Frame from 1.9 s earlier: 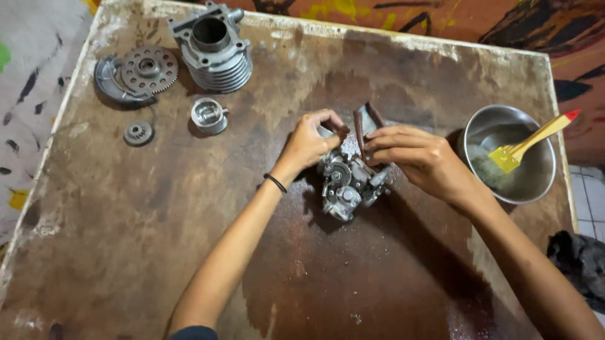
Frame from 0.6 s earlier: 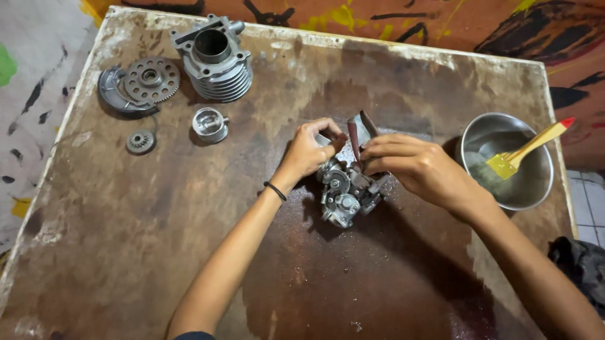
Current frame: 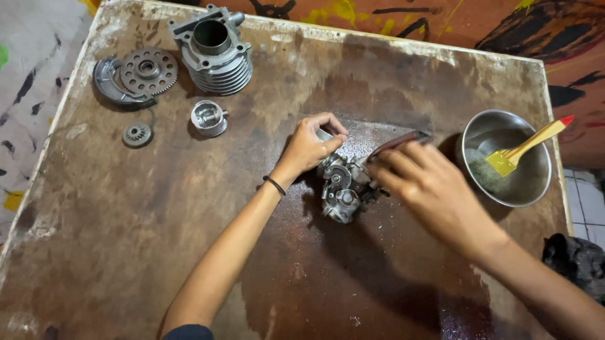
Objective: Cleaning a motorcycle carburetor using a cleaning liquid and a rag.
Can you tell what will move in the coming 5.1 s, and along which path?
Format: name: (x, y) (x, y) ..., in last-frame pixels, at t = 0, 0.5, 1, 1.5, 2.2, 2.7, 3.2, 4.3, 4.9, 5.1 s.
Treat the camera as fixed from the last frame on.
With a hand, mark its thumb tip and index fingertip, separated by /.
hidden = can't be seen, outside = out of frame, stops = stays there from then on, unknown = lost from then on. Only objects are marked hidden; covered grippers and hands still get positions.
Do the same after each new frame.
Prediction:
folded brown and gray sandpaper: (397, 144) (432, 161) (383, 163) (387, 160) (382, 165) (385, 163) stops
right hand: (402, 179)/(378, 162) (397, 196)/(377, 169) (404, 188)/(373, 171) (410, 181)/(377, 165) (405, 185)/(372, 166) (408, 189)/(372, 167) (407, 191)/(375, 168) (398, 194)/(374, 168) (399, 191)/(371, 167) (403, 191)/(375, 167)

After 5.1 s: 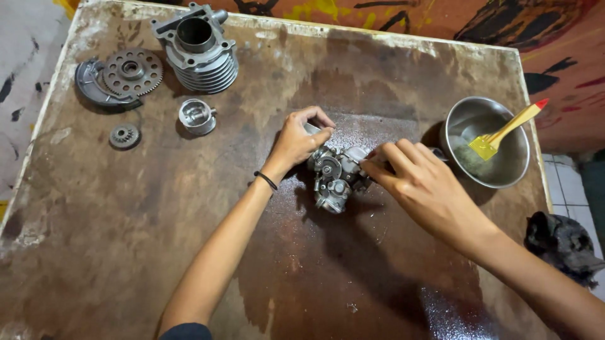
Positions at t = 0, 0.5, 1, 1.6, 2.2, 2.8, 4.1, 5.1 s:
folded brown and gray sandpaper: (375, 156) (373, 158) (379, 158) (371, 159) (366, 166) (361, 175) (377, 132) (369, 193)
left hand: (330, 131)/(328, 129) (331, 130)/(331, 127) (331, 131)/(329, 129) (334, 130)/(330, 129) (332, 130)/(329, 129) (332, 132)/(330, 130) (334, 125)/(330, 124) (365, 117)/(359, 113)
right hand: (391, 180)/(363, 158) (391, 188)/(365, 161) (392, 180)/(367, 155) (395, 182)/(363, 165) (392, 188)/(359, 173) (378, 186)/(369, 167) (379, 144)/(363, 126) (388, 211)/(369, 188)

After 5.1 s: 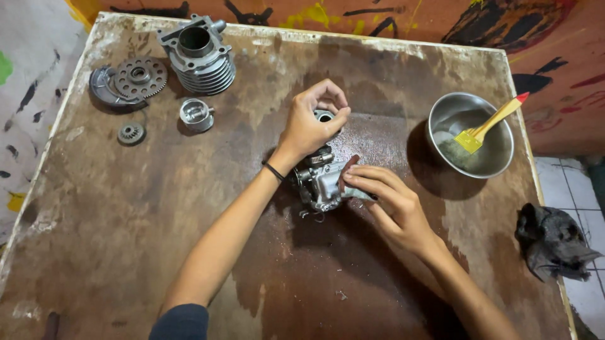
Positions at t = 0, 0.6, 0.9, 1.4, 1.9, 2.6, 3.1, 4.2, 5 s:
folded brown and gray sandpaper: (352, 182) (334, 179) (327, 179) (333, 185) (333, 195) (350, 196) (349, 194) (335, 200) (330, 203)
left hand: (348, 111)/(342, 107) (358, 123)/(348, 111) (341, 148)/(318, 130) (335, 153)/(333, 151) (341, 153)/(344, 148) (342, 150)/(343, 146) (340, 149)/(342, 145) (336, 143)/(335, 141) (337, 144)/(336, 143)
right hand: (371, 199)/(351, 177) (354, 203)/(331, 185) (341, 197)/(325, 176) (350, 202)/(335, 189) (340, 215)/(328, 201) (351, 208)/(342, 194) (349, 205)/(342, 189) (343, 204)/(331, 189) (333, 210)/(325, 199)

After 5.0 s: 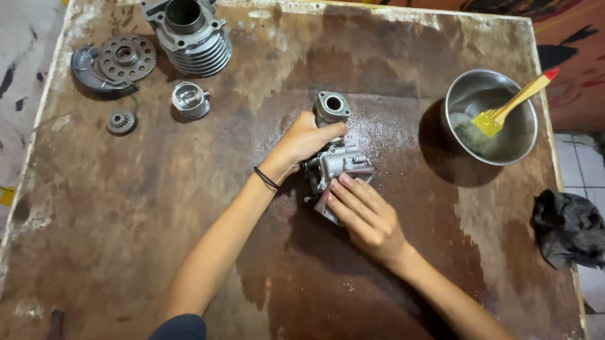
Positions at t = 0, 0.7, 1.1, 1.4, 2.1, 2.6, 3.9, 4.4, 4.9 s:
folded brown and gray sandpaper: (338, 194) (350, 175) (352, 174) (343, 166) (349, 177) (357, 172) (354, 195) (344, 201) (346, 201)
left hand: (345, 129)/(344, 128) (346, 132)/(347, 131) (348, 138)/(348, 133) (349, 137)/(350, 133) (350, 140)/(352, 133) (351, 141)/(353, 136) (349, 136)/(350, 132) stops
right hand: (342, 200)/(334, 189) (350, 199)/(341, 182) (365, 179)/(347, 161) (362, 180)/(334, 173) (368, 184)/(354, 173) (373, 178)/(359, 169) (357, 200)/(349, 192) (348, 217)/(339, 207) (358, 207)/(353, 202)

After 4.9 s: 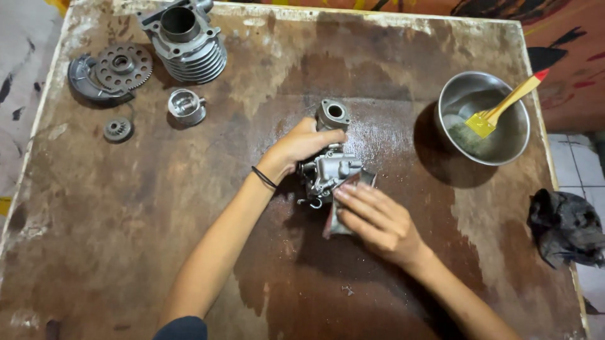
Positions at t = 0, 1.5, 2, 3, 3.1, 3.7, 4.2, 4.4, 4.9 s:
silver metal carburetor: (330, 161) (324, 147) (329, 156) (339, 154) (335, 150) (334, 151) (330, 156) (331, 157) (332, 161)
folded brown and gray sandpaper: (344, 202) (340, 163) (337, 180) (322, 191) (332, 172) (332, 175) (336, 174) (347, 168) (354, 171)
left hand: (345, 135)/(345, 133) (330, 104)/(302, 116) (348, 107)/(357, 134) (360, 108)/(357, 130) (359, 111)/(357, 133) (358, 112)/(361, 140) (353, 110)/(359, 139) stops
right hand: (356, 208)/(351, 203) (349, 173)/(338, 156) (345, 186)/(335, 171) (334, 196)/(321, 182) (347, 179)/(337, 164) (344, 186)/(334, 170) (349, 183)/(339, 170) (355, 184)/(347, 167) (367, 182)/(356, 163)

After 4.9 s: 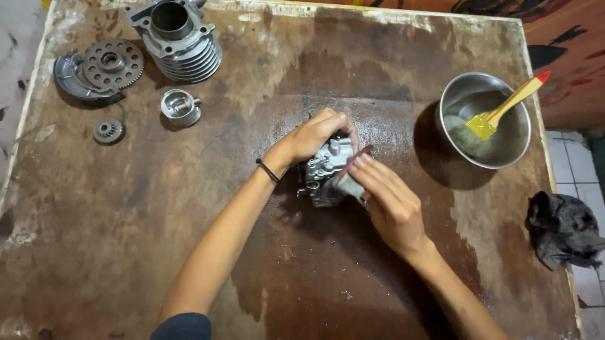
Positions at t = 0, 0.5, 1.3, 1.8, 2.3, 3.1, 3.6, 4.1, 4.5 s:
folded brown and gray sandpaper: (351, 177) (342, 169) (351, 183) (354, 178) (357, 180) (374, 166) (377, 170) (373, 168) (357, 172)
left hand: (346, 115)/(354, 146) (345, 119)/(353, 145) (346, 117)/(351, 144) (346, 120)/(349, 145) (349, 123)/(351, 143) (347, 126)/(352, 144) stops
right hand: (364, 187)/(352, 168) (355, 188)/(346, 165) (361, 196)/(353, 173) (365, 187)/(360, 163) (374, 189)/(365, 165) (376, 181)/(372, 165) (377, 185)/(378, 205) (374, 184)/(371, 178) (361, 197)/(357, 168)

